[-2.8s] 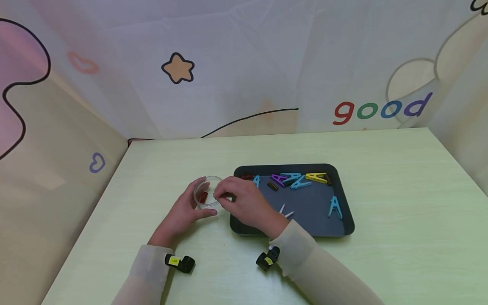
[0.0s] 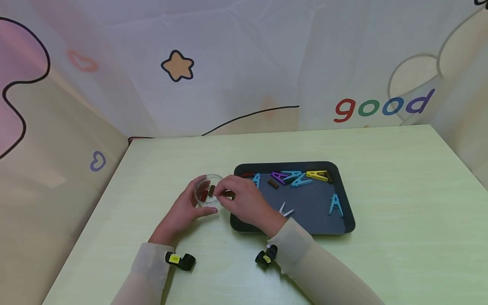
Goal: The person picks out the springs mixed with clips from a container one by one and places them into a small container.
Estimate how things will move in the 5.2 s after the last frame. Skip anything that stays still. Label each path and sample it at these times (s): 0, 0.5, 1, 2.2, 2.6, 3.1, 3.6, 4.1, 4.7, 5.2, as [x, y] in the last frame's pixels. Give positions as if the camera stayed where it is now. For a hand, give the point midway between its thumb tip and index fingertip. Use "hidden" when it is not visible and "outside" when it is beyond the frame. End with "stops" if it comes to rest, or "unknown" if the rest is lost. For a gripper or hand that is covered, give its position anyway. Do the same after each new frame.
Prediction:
right hand: [221, 194] [220, 195] [220, 194] [233, 178] [240, 173] [248, 168] [257, 164] [268, 160] [275, 159] [283, 160]

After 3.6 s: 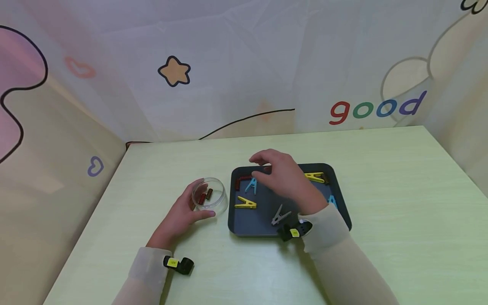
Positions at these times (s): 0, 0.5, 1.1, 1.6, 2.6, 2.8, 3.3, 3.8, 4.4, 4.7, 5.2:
right hand: [254, 167] [264, 162] [272, 161] [280, 162] [291, 163] [292, 164] [298, 163] [304, 167] [304, 172] stops

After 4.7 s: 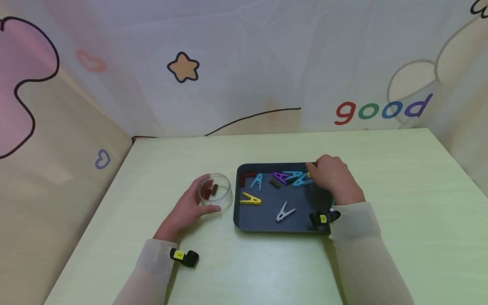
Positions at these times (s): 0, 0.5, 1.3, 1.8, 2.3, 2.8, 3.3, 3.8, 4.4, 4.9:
right hand: [309, 169] [308, 170] [314, 175] [314, 177] [313, 181] [314, 183] [314, 181] [312, 177] [307, 167] [300, 160]

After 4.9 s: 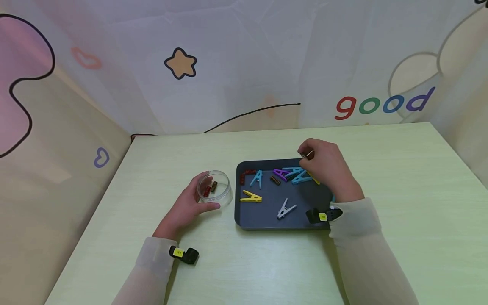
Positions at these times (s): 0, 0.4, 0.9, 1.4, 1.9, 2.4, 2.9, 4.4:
brown spring: [304, 156] [295, 156] [288, 153] [278, 157] [270, 158] [263, 159] [254, 164] [232, 178]
right hand: [300, 157] [293, 157] [286, 155] [277, 158] [269, 159] [264, 160] [255, 164] [233, 178]

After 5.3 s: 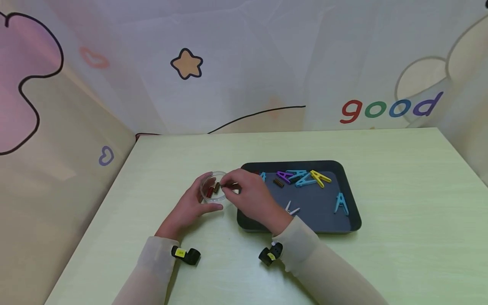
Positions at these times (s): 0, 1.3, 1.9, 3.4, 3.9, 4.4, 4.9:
brown spring: [223, 186] [220, 191] hidden hidden [232, 195] stops
right hand: [226, 184] [223, 190] [224, 190] [230, 181] [237, 174] [245, 166] [255, 158]

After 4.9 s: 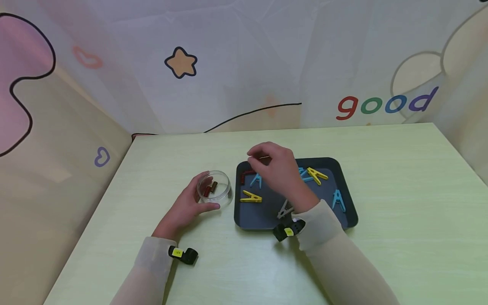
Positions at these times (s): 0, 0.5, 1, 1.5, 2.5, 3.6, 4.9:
right hand: [251, 157] [258, 155] [264, 156] [264, 160] [269, 171] [270, 180] [276, 185]

